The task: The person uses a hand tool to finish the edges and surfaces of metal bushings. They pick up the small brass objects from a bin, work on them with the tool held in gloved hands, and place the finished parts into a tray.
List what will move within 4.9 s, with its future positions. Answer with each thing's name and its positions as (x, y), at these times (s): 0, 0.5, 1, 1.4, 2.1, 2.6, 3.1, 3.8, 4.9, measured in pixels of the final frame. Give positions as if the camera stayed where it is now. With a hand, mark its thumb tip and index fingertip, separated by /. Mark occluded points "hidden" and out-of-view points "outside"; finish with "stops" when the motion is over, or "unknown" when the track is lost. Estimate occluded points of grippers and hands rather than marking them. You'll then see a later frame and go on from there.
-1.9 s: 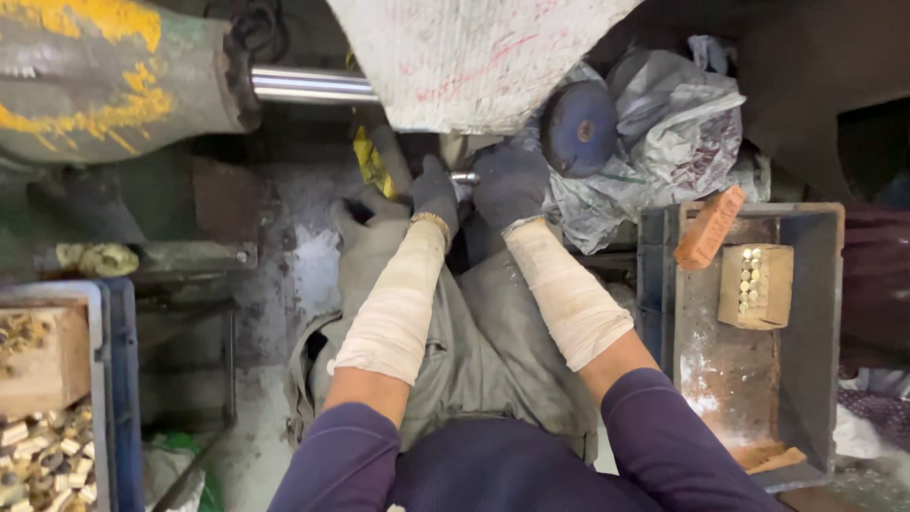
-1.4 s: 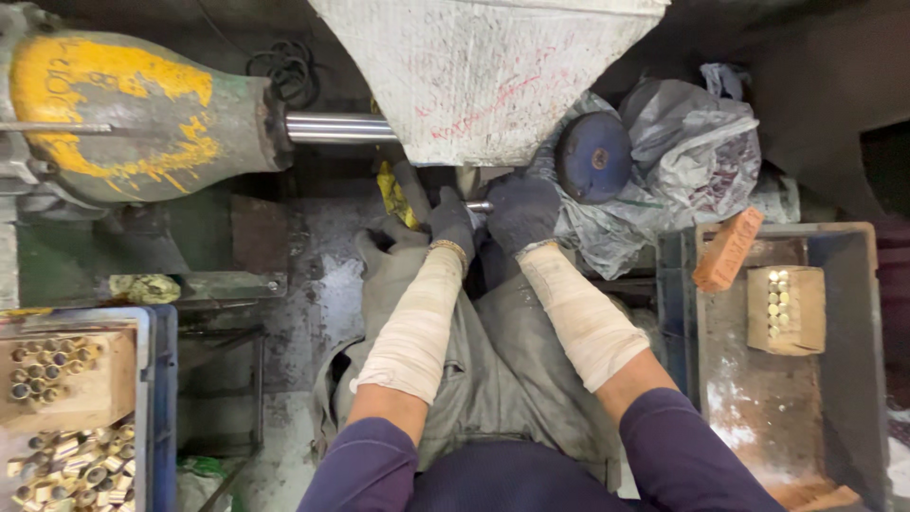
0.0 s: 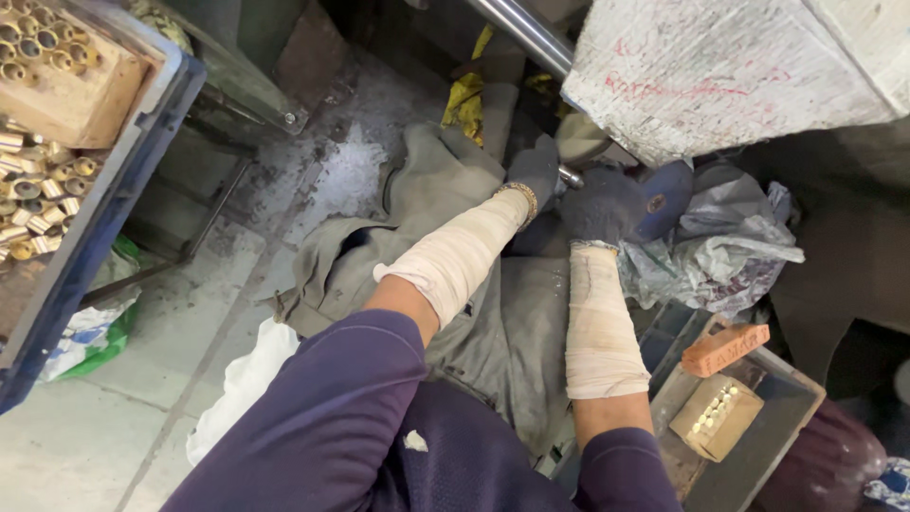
wooden-handled mandrel tool: (574, 179) (580, 178) (583, 176) (580, 175) (572, 170) (573, 169) (571, 170) (588, 262) (610, 195)
brass bushing: (563, 172) (567, 171) (569, 168) (566, 168) (559, 163) (559, 162) (557, 163) (601, 240) (594, 180)
left hand: (555, 161)/(547, 159) (559, 171)/(546, 153) (562, 172)/(548, 149) (559, 164)/(547, 152) (552, 166)/(542, 140) (549, 170)/(538, 142) (548, 163)/(539, 141) (649, 219)/(622, 222) (593, 173)/(588, 153)
right hand: (574, 179)/(584, 184) (574, 178)/(586, 183) (580, 177)/(586, 178) (578, 173)/(585, 175) (577, 170)/(583, 173) (575, 168)/(580, 173) (577, 173)/(580, 173) (561, 261)/(548, 260) (603, 203)/(609, 199)

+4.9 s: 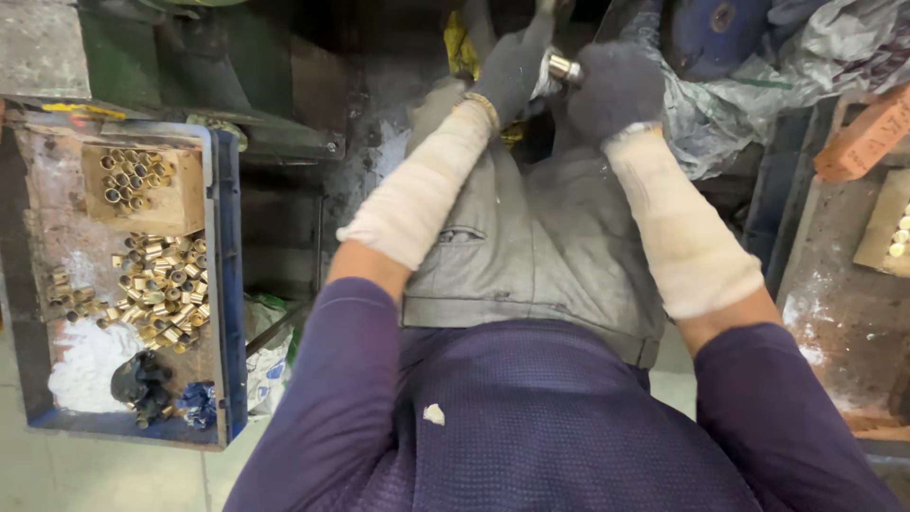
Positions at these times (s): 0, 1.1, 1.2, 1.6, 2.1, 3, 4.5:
wooden-handled mandrel tool: (577, 73) (560, 64) stops
left hand: (558, 57)/(546, 40) (545, 74)/(533, 78) (544, 74)/(532, 80) (541, 78)/(538, 90) (548, 73)/(536, 85) (544, 70)/(525, 64) (531, 37)/(535, 63)
right hand: (574, 85)/(579, 77) (582, 65)/(582, 69) (582, 67)/(583, 71) (581, 69)/(584, 73) (579, 68)/(584, 74) (575, 68)/(579, 69) (583, 63)/(585, 65)

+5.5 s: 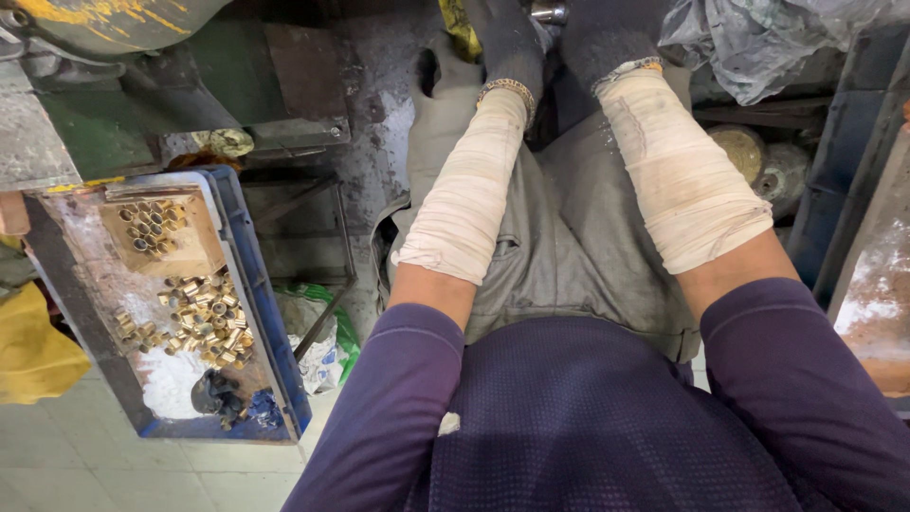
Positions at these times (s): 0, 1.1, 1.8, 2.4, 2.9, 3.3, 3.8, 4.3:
wooden-handled mandrel tool: (560, 14) (569, 11) (562, 11) (564, 9) (560, 7) (566, 31) (560, 400) (560, 410)
brass bushing: (542, 13) (550, 9) (543, 10) (543, 7) (541, 5) (548, 21) (563, 312) (563, 332)
small powder-stained rag: (543, 34) (551, 31) (546, 30) (547, 27) (545, 27) (543, 43) (608, 272) (608, 305)
left hand: (500, 33)/(521, 4) (518, 4)/(544, 24) (539, 15)/(527, 15) (517, 0)/(538, 18) outside/(531, 6) outside (622, 259)/(607, 253) (617, 304)/(618, 285)
right hand: (577, 14)/(583, 13) (586, 21)/(593, 19) (576, 13)/(582, 13) (578, 19)/(583, 15) (576, 5)/outside (568, 43)/(575, 30) (527, 404)/(500, 369) (528, 407)/(502, 375)

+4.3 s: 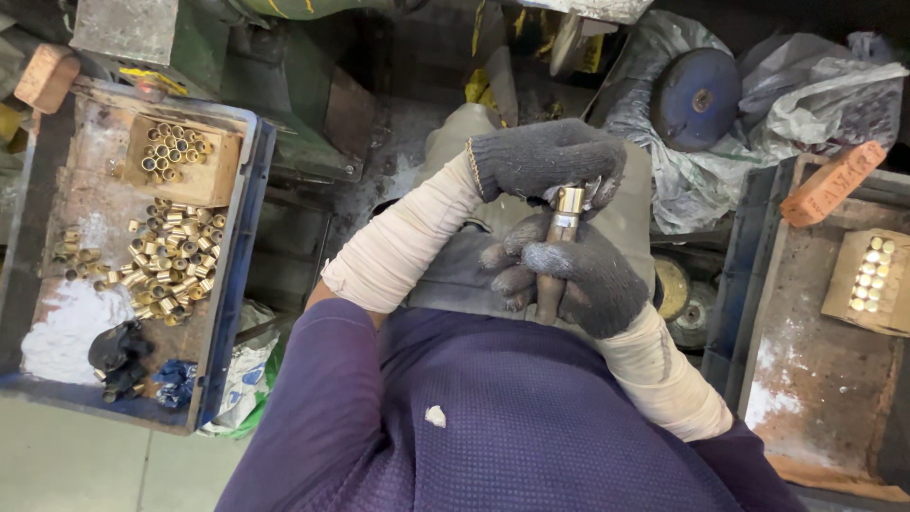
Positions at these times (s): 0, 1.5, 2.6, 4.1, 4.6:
wooden-handled mandrel tool: (556, 263) (563, 117) (563, 119) (456, 175) (191, 222)
brass bushing: (570, 199) (552, 120) (553, 120) (483, 139) (173, 188)
left hand: (613, 166)/(605, 192) (562, 125)/(534, 115) (553, 129)/(537, 122) (457, 205)/(440, 174) (218, 235)/(201, 240)
right hand: (536, 248)/(515, 240) (572, 115)/(577, 120) (568, 117)/(579, 118) (431, 185)/(432, 145) (475, 161)/(460, 161)

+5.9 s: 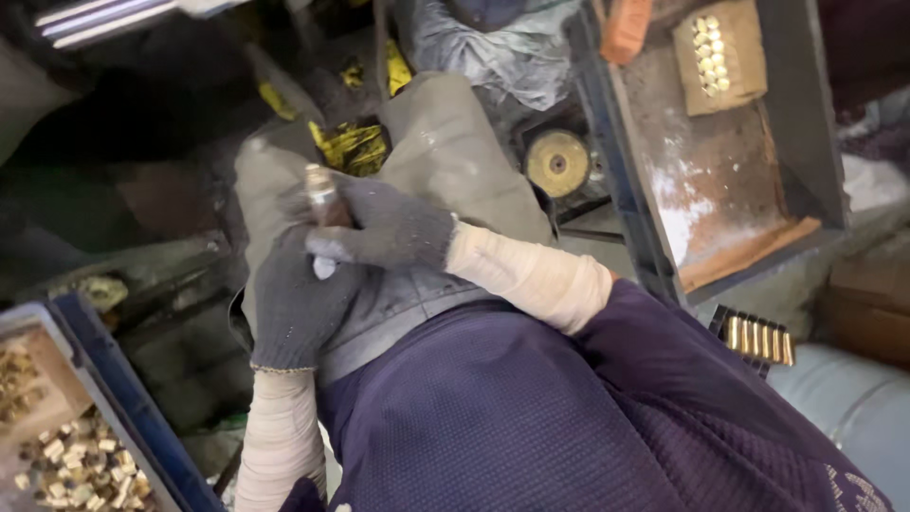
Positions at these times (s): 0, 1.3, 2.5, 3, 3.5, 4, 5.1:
wooden-handled mandrel tool: (330, 210) (686, 150) (686, 150) (686, 150) (686, 150) (686, 150) hidden
small powder-stained rag: hidden (358, 252) (375, 89) (374, 69) (367, 83) (385, 89) (377, 98)
left hand: (361, 253)/(330, 235) (355, 231)/(357, 227) (353, 58)/(371, 66) (336, 44)/(385, 72) (371, 76)/(361, 41) (409, 120)/(400, 39) (387, 88)/(378, 62)
right hand: (322, 243)/(301, 208) (703, 232)/(707, 236) (387, 79)/(398, 75) (382, 55)/(392, 47) (381, 96)/(368, 78) (407, 73)/(389, 78) (449, 79)/(442, 61)

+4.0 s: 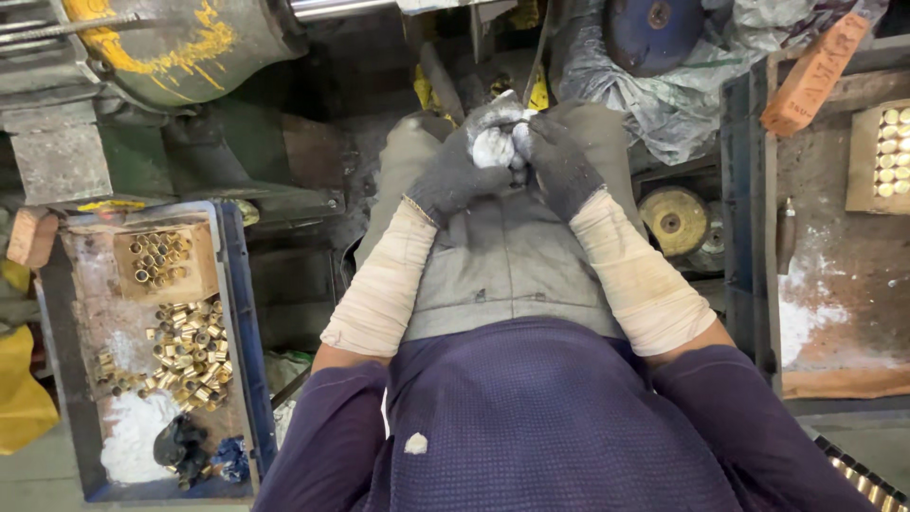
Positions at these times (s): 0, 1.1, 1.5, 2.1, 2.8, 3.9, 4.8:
wooden-handled mandrel tool: (785, 239) hidden hidden hidden hidden hidden (465, 272)
brass bushing: hidden hidden hidden hidden hidden (256, 322) (440, 247)
small powder-stained rag: (496, 145) (485, 150) (420, 159) hidden hidden (249, 343) (426, 285)
left hand: (513, 176)/(520, 106) (496, 143)/(493, 120) (436, 143)/(434, 126) (219, 280)/(213, 272) (208, 382)/(185, 385) (259, 331)/(251, 316) (440, 272)/(430, 249)
right hand: (519, 134)/(500, 135) (554, 145)/(551, 128) (734, 191)/(768, 185) (658, 191)/(682, 179) (690, 200)/(705, 185) (618, 220)/(619, 197) (487, 282)/(473, 249)

